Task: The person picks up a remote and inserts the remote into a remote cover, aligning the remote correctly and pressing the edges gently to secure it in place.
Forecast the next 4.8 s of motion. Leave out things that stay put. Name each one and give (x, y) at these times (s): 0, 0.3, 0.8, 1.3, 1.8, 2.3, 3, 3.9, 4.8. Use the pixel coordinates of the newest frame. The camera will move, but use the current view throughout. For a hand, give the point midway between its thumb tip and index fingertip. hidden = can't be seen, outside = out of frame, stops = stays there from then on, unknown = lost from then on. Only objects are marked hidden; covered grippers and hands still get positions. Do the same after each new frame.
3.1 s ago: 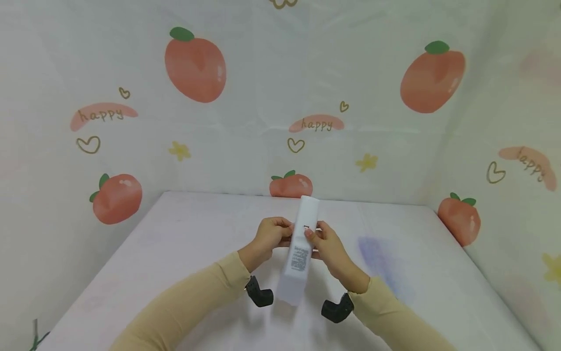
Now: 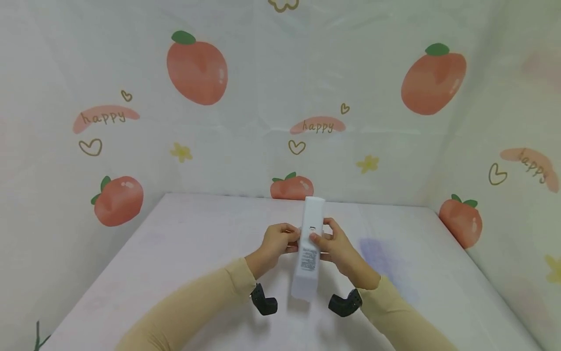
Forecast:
white remote control: (310, 241) (310, 239) (305, 233) (310, 252) (310, 244) (311, 240) (304, 249) (299, 240) (300, 237)
translucent remote cover: (308, 257) (309, 255) (304, 249) (307, 269) (308, 260) (307, 256) (301, 266) (298, 253) (301, 251)
left hand: (299, 233) (302, 230) (303, 232) (308, 249) (308, 243) (298, 239) (294, 239) (299, 235) (300, 231)

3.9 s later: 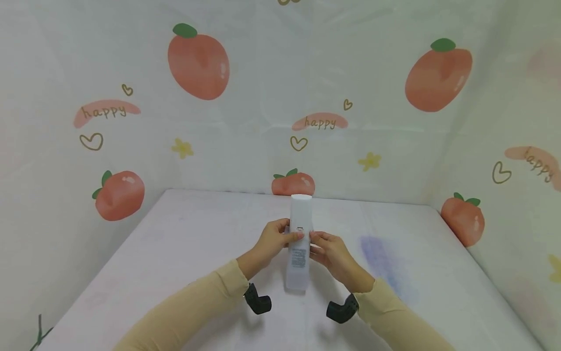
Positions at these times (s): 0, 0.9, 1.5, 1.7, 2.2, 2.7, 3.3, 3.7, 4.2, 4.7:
white remote control: (300, 237) (301, 234) (315, 233) (315, 236) (310, 241) (306, 240) (309, 238) (302, 229) (303, 232) (302, 240)
translucent remote cover: (299, 251) (302, 248) (312, 247) (312, 250) (305, 256) (302, 255) (307, 252) (304, 243) (302, 246) (300, 254)
right hand: (306, 234) (309, 223) (314, 223) (315, 224) (310, 233) (307, 231) (308, 223) (309, 228) (311, 228) (306, 229)

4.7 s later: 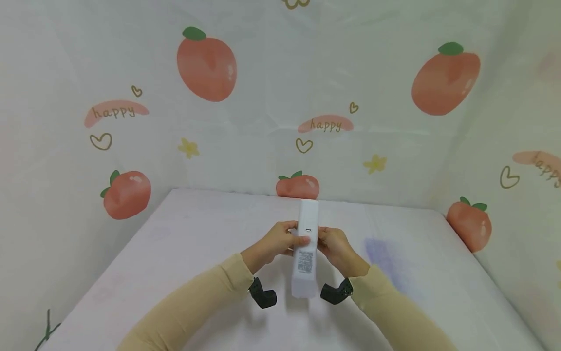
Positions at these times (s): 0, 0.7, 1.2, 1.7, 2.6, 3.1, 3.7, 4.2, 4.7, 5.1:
white remote control: (307, 242) (318, 235) (316, 240) (310, 244) (309, 239) (304, 228) (308, 234) (303, 228) (309, 238) (313, 235)
translucent remote cover: (305, 255) (313, 247) (311, 251) (305, 257) (307, 251) (304, 240) (307, 245) (303, 238) (306, 249) (309, 245)
left hand: (307, 235) (304, 226) (305, 234) (300, 230) (308, 233) (303, 220) (308, 226) (301, 220) (306, 233) (301, 232)
right hand: (311, 231) (317, 221) (316, 228) (309, 234) (312, 224) (311, 229) (316, 223) (312, 218) (309, 223) (314, 222)

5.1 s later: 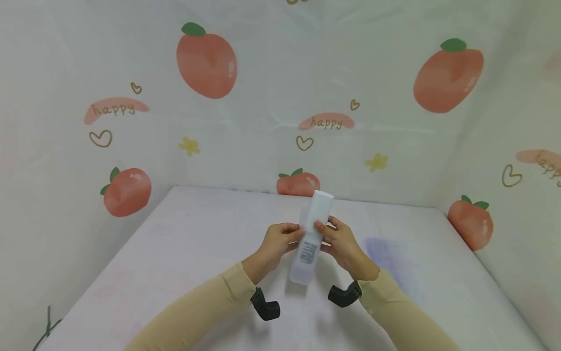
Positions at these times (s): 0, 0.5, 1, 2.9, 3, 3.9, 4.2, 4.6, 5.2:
white remote control: (313, 233) (315, 239) (312, 241) (308, 239) (308, 241) (310, 239) (314, 241) (314, 245) (311, 247)
translucent remote cover: (309, 244) (312, 250) (309, 252) (307, 250) (307, 252) (308, 250) (312, 250) (311, 256) (309, 256)
right hand: (314, 221) (312, 225) (312, 227) (313, 228) (313, 228) (312, 223) (315, 225) (313, 231) (311, 231)

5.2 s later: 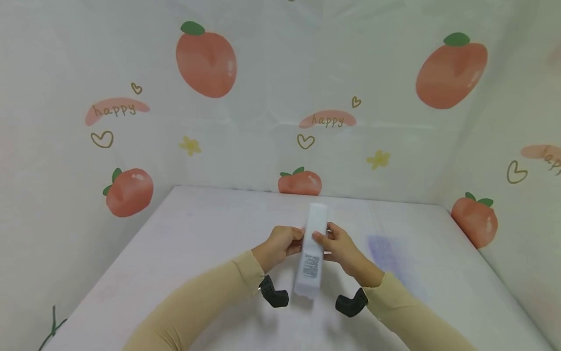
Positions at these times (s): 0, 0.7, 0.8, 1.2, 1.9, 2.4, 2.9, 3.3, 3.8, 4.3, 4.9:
white remote control: (313, 246) (313, 241) (312, 239) (311, 236) (315, 245) (311, 248) (316, 245) (312, 246) (315, 238) (304, 227) (306, 235)
translucent remote cover: (311, 255) (313, 251) (311, 249) (311, 244) (313, 254) (308, 257) (314, 253) (309, 255) (312, 247) (304, 236) (305, 243)
left hand: (304, 233) (312, 232) (312, 229) (310, 224) (315, 234) (311, 237) (307, 237) (302, 227) (306, 223) (303, 219) (306, 223)

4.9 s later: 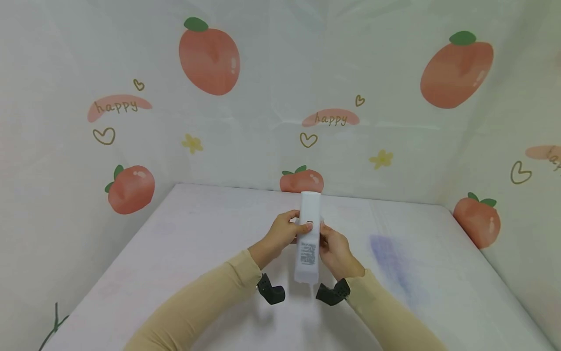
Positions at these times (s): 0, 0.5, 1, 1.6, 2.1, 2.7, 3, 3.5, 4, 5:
white remote control: (309, 234) (306, 236) (315, 233) (317, 241) (309, 249) (314, 242) (309, 236) (309, 234) (310, 243) (314, 238)
translucent remote cover: (308, 242) (305, 244) (313, 241) (315, 249) (307, 255) (314, 249) (309, 243) (308, 241) (309, 250) (311, 245)

